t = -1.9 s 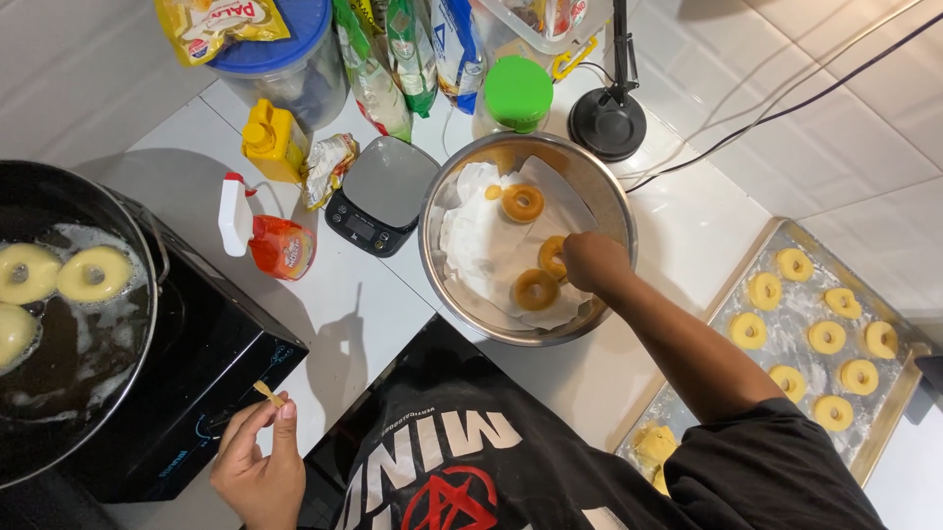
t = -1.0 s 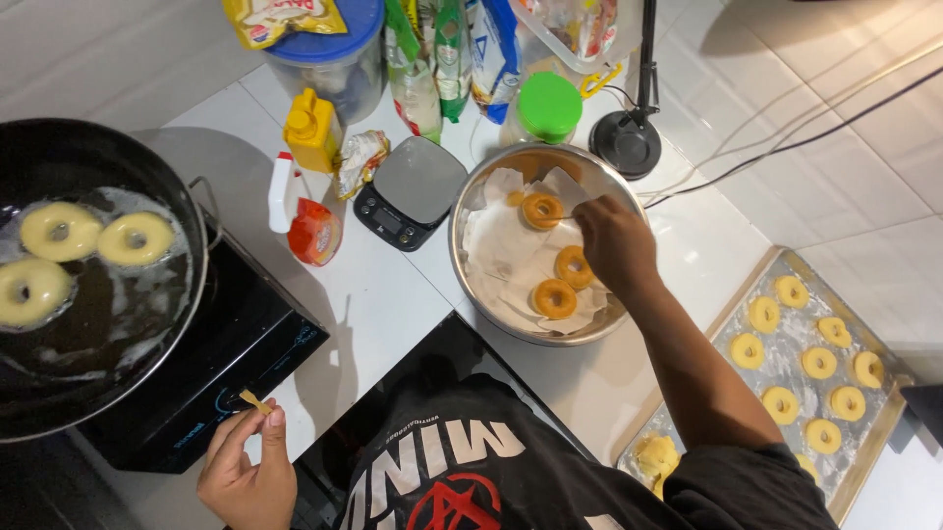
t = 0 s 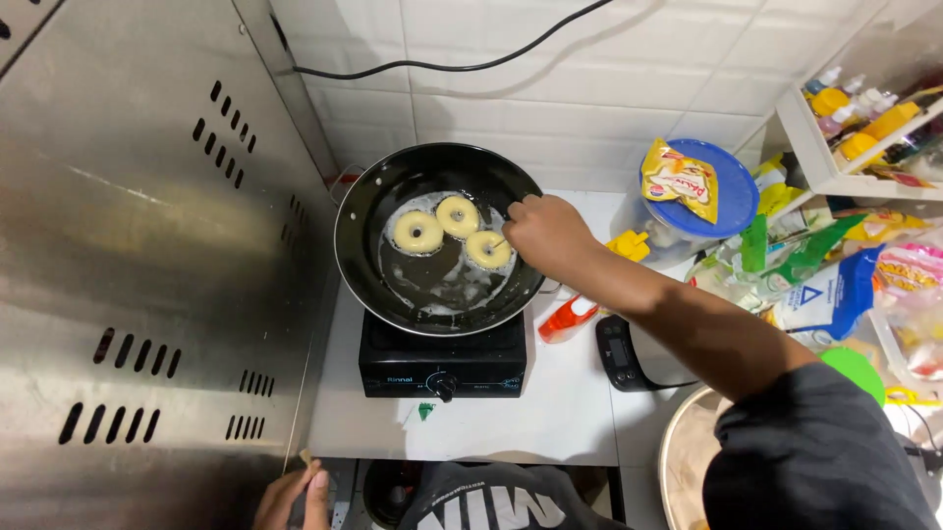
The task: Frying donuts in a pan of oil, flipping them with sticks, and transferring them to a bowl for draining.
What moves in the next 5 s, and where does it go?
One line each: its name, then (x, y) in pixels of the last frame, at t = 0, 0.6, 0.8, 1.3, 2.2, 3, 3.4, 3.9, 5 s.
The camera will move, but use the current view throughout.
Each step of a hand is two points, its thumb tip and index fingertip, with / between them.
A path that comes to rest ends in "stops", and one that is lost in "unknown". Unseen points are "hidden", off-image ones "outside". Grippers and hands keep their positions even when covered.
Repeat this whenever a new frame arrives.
wooden stick: (308, 459) (316, 490) (318, 509) outside (318, 505) outside (279, 529) (276, 515) (273, 506)
wooden stick: (500, 241) (498, 260) (496, 276) (484, 276) (447, 225) (433, 248) (426, 259) hidden hidden
ring donut: (489, 249) (490, 266) (485, 288) (471, 304) (453, 280) stops
ring donut: (417, 233) (417, 233) (417, 233) (417, 233) (417, 233) (397, 285) (384, 300) (403, 310) (403, 310)
left hand: (327, 478)/(322, 459) (331, 495)/(332, 493) (333, 512)/(334, 511) outside (335, 511)/(334, 510) outside outside (297, 523)/(295, 516) (295, 516)/(293, 508)
right hand: (533, 234)/(527, 239) (520, 239)/(508, 249) (511, 254)/(505, 267) (495, 267)/(489, 269) (496, 207)/(484, 218) (440, 247)/(428, 262) (440, 246)/(432, 253) (497, 233)/(493, 231) (478, 243)/(495, 230)

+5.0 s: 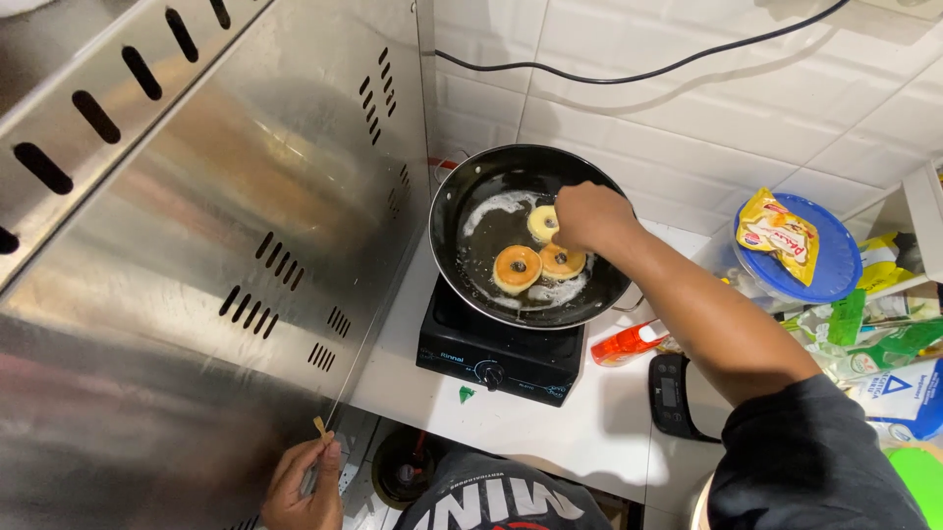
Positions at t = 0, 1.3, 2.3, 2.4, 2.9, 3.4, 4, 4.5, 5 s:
wooden stick: (321, 428) (313, 443) (340, 445) (343, 447) (350, 438) (356, 433) (415, 372) (479, 353) (460, 346)
wooden stick: hidden hidden hidden (531, 211) (565, 171) (511, 227) (578, 303) (598, 317) (659, 343)
ring donut: (548, 224) (541, 222) (470, 214) (529, 208) stops
left hand: (337, 443)/(336, 437) (327, 455)/(327, 454) (355, 465)/(351, 455) (358, 461)/(353, 456) (359, 448)/(361, 441) (367, 456)/(363, 434) (405, 392)/(412, 382) (469, 374)/(469, 363) (451, 365)/(454, 356)
right hand: (558, 241)/(577, 233) (575, 215)/(564, 223) (521, 207)/(517, 207) (566, 199)/(559, 208) (610, 158)/(593, 159) (541, 216)/(533, 223) (614, 327)/(598, 319) (614, 356)/(616, 352) (661, 369)/(655, 357)

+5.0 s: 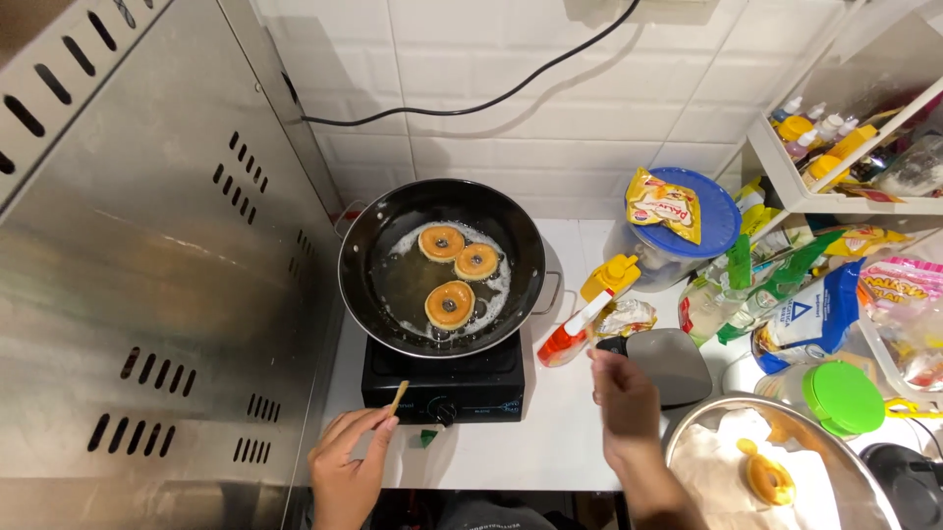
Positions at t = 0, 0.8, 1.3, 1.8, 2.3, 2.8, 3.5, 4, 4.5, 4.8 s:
wooden stick: (398, 399) (346, 417) (324, 458) (331, 460) (346, 441) (342, 445) (334, 448) (315, 468) stops
wooden stick: (589, 337) (604, 305) (553, 289) (568, 296) (603, 300) (593, 302) (489, 319) hidden hidden hidden
ring donut: (449, 305) (449, 305) (449, 305) (449, 305) (449, 305) (449, 305) (449, 305) (448, 310) (428, 304) (405, 305)
left hand: (393, 421)/(394, 411) (344, 442)/(344, 430) (328, 481)/(321, 474) (333, 480)/(330, 473) (346, 461)/(345, 453) (340, 465)/(339, 457) (336, 469)/(335, 463) (319, 489)/(317, 482) (317, 485)/(314, 477) (318, 483)/(319, 474)
right hand: (597, 362)/(590, 352) (608, 334)/(594, 325) (571, 311)/(568, 304) (585, 319)/(583, 312) (617, 326)/(613, 320) (609, 329)/(604, 323) (532, 325)/(514, 314) (489, 289)/(487, 306) (484, 283)/(481, 296) (518, 275)/(506, 276)

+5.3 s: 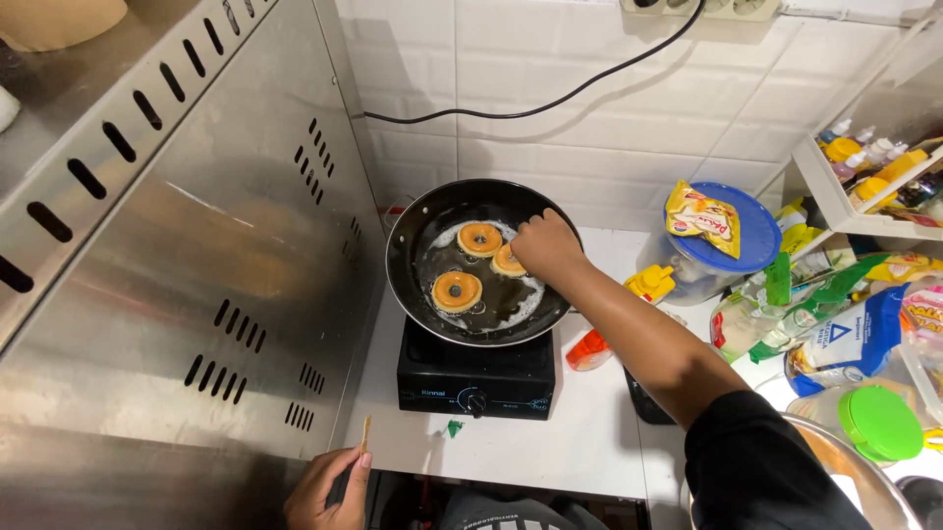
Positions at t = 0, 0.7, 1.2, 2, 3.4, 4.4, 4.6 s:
wooden stick: (365, 434) (367, 432) (360, 437) (351, 453) (349, 453) (356, 441) (351, 444)
ring donut: (510, 261) (515, 284) (511, 285) stops
ring donut: (479, 238) (479, 238) (479, 238) (480, 240) (497, 246) (490, 246) (487, 247)
left hand: (370, 454)/(368, 450) (369, 453)/(368, 447) (364, 458)/(362, 451) (355, 473)/(354, 469) (355, 475)/(351, 466) (357, 463)/(358, 455) (355, 464)/(353, 457)
right hand: (543, 246)/(537, 259) (538, 257)/(537, 272) (536, 256)/(534, 273) (511, 228)/(505, 237) (518, 227)/(512, 236) (511, 245)/(505, 251) (507, 244)/(502, 253)

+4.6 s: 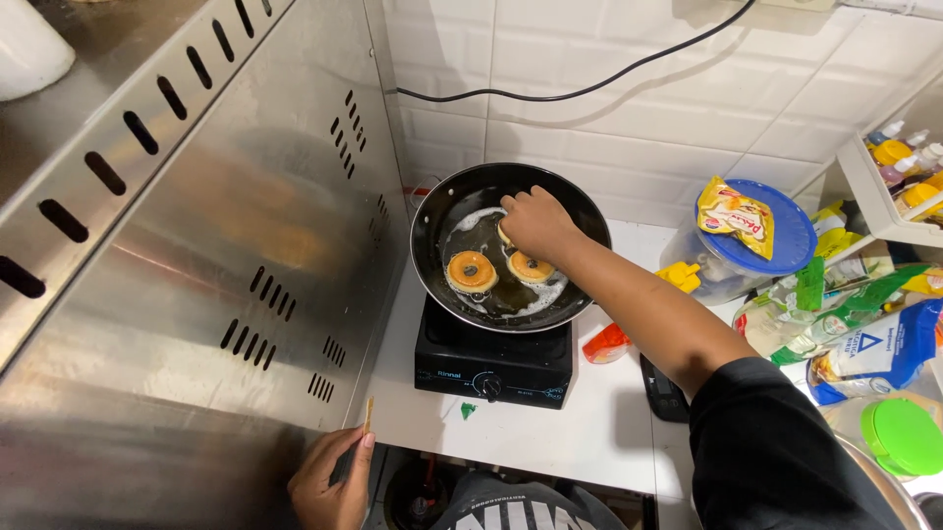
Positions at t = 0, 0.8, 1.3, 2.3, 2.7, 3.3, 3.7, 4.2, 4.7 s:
wooden stick: hidden hidden hidden hidden hidden (540, 255) (532, 269) (521, 280) (523, 264)
ring donut: (530, 265) hidden hidden hidden hidden (534, 262) (524, 275) (514, 292) (503, 295)
ring donut: (470, 271) (471, 270) (471, 271) (471, 271) (470, 264) (469, 249) stops
right hand: (530, 229)/(524, 238) (497, 268)/(504, 274) (500, 270)/(506, 274) (502, 269)/(505, 271) (503, 255)/(513, 257) (560, 240)/(556, 242) (550, 255)/(549, 262) (535, 267)/(540, 269) (554, 212)/(548, 221)

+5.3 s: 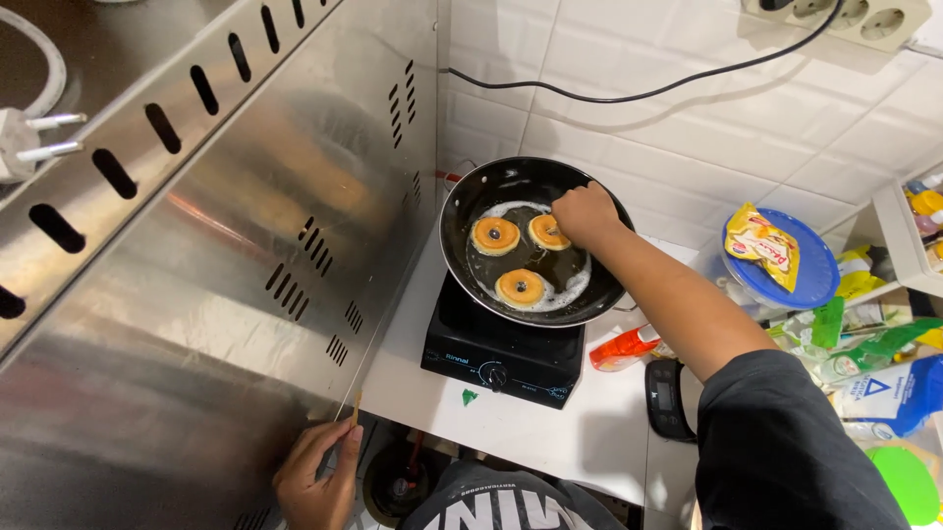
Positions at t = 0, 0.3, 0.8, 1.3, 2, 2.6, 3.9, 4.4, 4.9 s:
wooden stick: (357, 408) (356, 409) (360, 407) (362, 402) (381, 386) (383, 387) (365, 418) (353, 424) (357, 419)
wooden stick: (548, 244) (549, 236) (550, 239) (587, 213) (691, 257) (645, 261) hidden (494, 256) (491, 254)
ring donut: (494, 236) (494, 236) (494, 236) (494, 236) (494, 236) (494, 236) (506, 245) (482, 260) (471, 265)
left hand: (360, 429)/(356, 423) (361, 431)/(356, 426) (362, 429)/(359, 421) (366, 423)/(362, 418) (383, 404)/(379, 397) (385, 405)/(384, 399) (367, 437)/(366, 432) (356, 446)/(353, 437) (360, 441)/(357, 430)
right hand: (576, 217)/(569, 227) (580, 223)/(572, 233) (578, 228)/(567, 235) (626, 209)/(627, 212) (711, 285)/(716, 275) (669, 291)/(673, 290) (540, 231)/(537, 238) (520, 239)/(512, 250) (511, 247)/(505, 250)

